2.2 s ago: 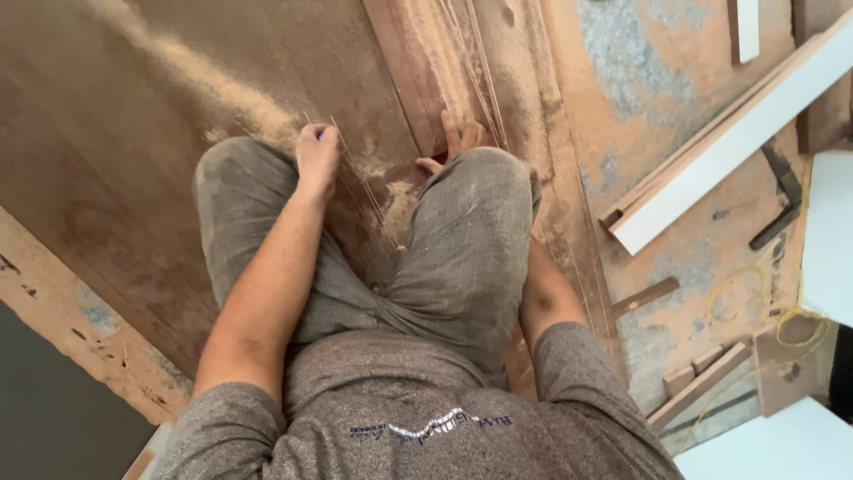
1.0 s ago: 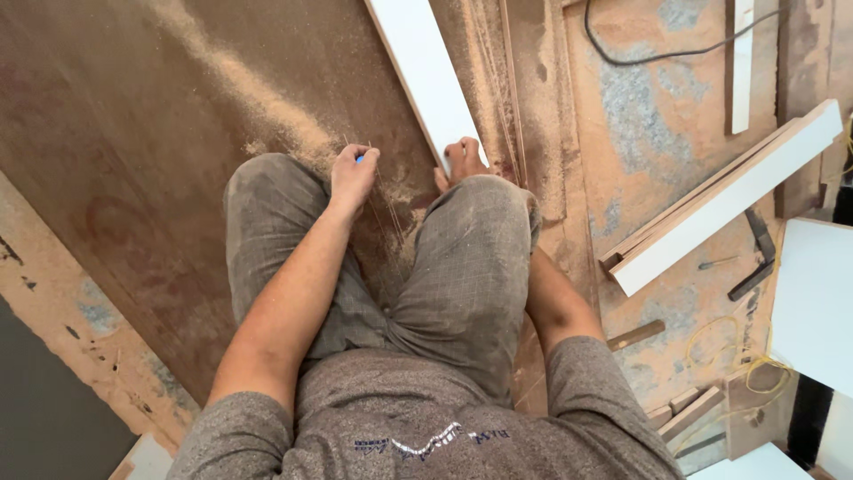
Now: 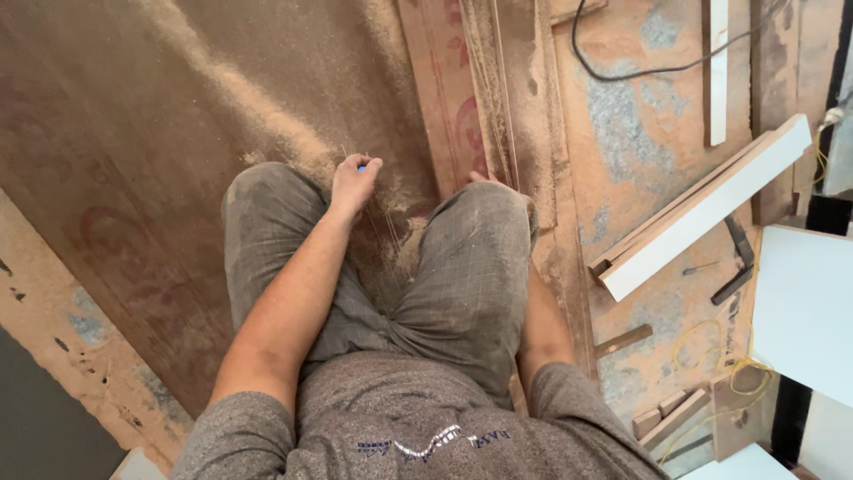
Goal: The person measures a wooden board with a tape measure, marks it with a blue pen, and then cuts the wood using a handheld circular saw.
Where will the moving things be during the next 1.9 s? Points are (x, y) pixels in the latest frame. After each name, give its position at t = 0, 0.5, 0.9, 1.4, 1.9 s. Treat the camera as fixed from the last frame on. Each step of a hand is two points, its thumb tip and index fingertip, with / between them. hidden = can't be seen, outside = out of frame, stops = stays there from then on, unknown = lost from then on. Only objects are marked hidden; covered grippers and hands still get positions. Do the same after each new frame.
wooden board with one white laminated face: (441, 91) (518, 63) (614, 95) (455, 92) (431, 65)
small white and blue tape measure: (361, 167) (413, 106) (453, 62) (408, 59) hidden
left hand: (381, 154)/(375, 158) (440, 128)/(441, 74) (498, 97)/(495, 82) (447, 46)/(446, 45) (380, 57)/(356, 60)
right hand: (474, 179)/(477, 167) (604, 154)/(626, 149) (703, 144)/outside (458, 195)/(473, 171) (456, 166)/(459, 159)

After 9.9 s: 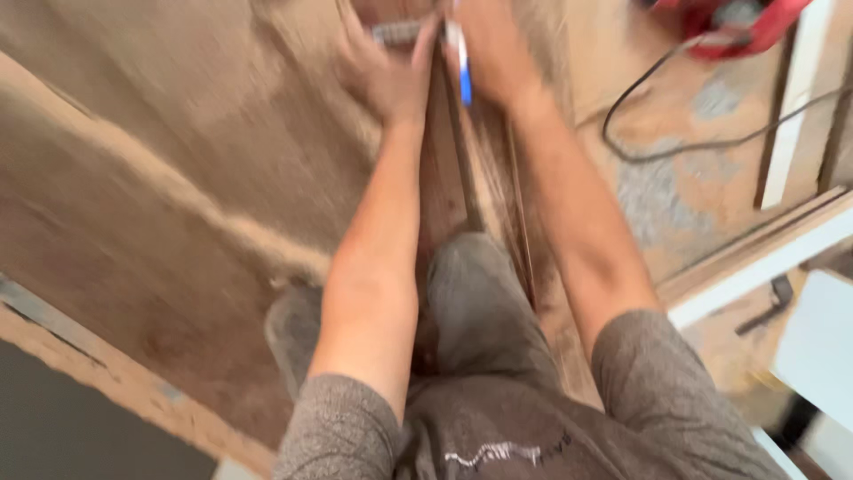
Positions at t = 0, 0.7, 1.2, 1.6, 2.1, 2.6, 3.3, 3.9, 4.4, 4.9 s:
small white and blue tape measure: (407, 31) (512, 330) (485, 289) (500, 276) (496, 268) (491, 275) (497, 277) (480, 277) stops
blue and white pen: (461, 64) (595, 328) (520, 291) (520, 280) (520, 278) (508, 285) (520, 269) (518, 276) stops
left hand: (431, 18)/(354, 6) (426, 344)/(422, 337) (434, 281)/(423, 274) (457, 277)/(420, 266) (489, 287)/(479, 268) (477, 288)/(483, 265) stops
right hand: (448, 49)/(437, 20) (571, 318)/(579, 307) (496, 286)/(501, 275) (503, 274)/(510, 265) (509, 271)/(513, 267) (491, 281)/(493, 273) (495, 272)/(490, 269) (493, 279)/(489, 278) stops

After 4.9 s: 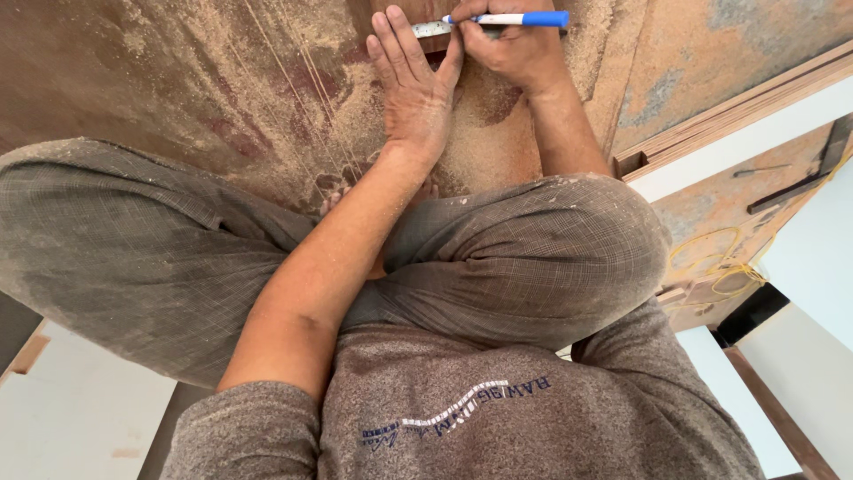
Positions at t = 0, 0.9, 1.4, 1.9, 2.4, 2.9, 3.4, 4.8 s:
small white and blue tape measure: (440, 28) (439, 27) (439, 27) (439, 27) (440, 28) (440, 30) (461, 43) (472, 159)
blue and white pen: (507, 19) (505, 18) (505, 18) (506, 19) (505, 22) (505, 22) (495, 71) hidden
left hand: (433, 75)/(453, 17) (433, 73)/(451, 16) (427, 75)/(456, 18) (430, 78)/(451, 17) (429, 74)/(456, 19) (433, 71)/(451, 17) (425, 81)/(439, 20) outside
right hand: (464, 19)/(460, 17) (464, 20)/(458, 15) (464, 16)/(457, 16) (464, 17)/(457, 12) (464, 16)/(455, 15) (463, 21)/(458, 15) (471, 66)/(483, 35) (744, 149)/outside

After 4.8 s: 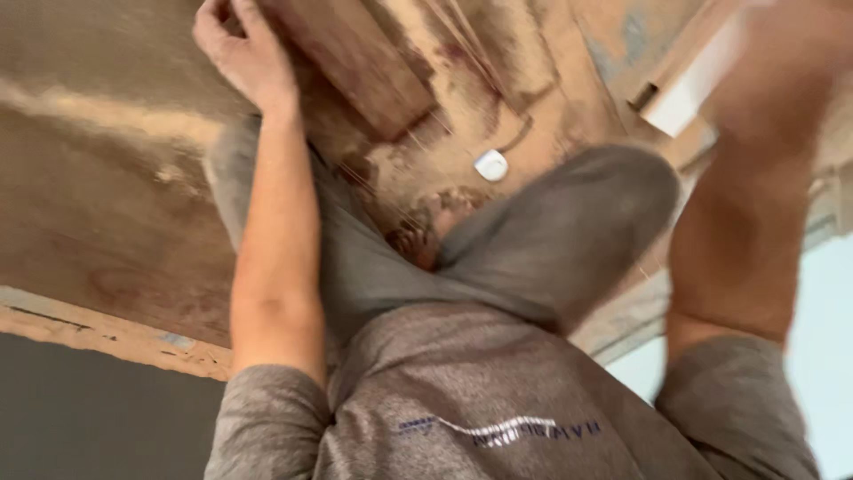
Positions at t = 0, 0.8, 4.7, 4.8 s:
thin sawdust-covered plywood strip: (500, 47) outside (306, 38) (294, 18)
right hand: (629, 81)/outside (488, 99)/(545, 2) (381, 161)/(407, 120) (382, 157)/(406, 115)

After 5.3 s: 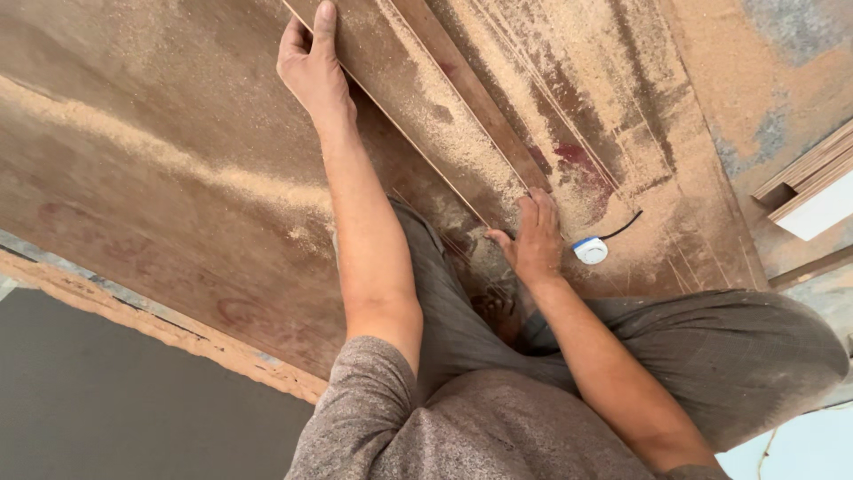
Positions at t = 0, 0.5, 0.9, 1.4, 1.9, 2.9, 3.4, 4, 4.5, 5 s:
thin sawdust-covered plywood strip: (420, 104) (424, 106) (425, 107) (425, 107) (426, 109) (444, 135) (443, 141) (443, 143) (432, 140) (451, 144)
right hand: (490, 233)/(522, 198) (488, 233)/(523, 198) (488, 233)/(522, 198) (487, 236)/(522, 199) (488, 235)/(522, 198) (490, 238)/(521, 203) (488, 237)/(519, 202) (484, 236)/(514, 200) (468, 237)/(503, 201) (755, 220)/(774, 187)

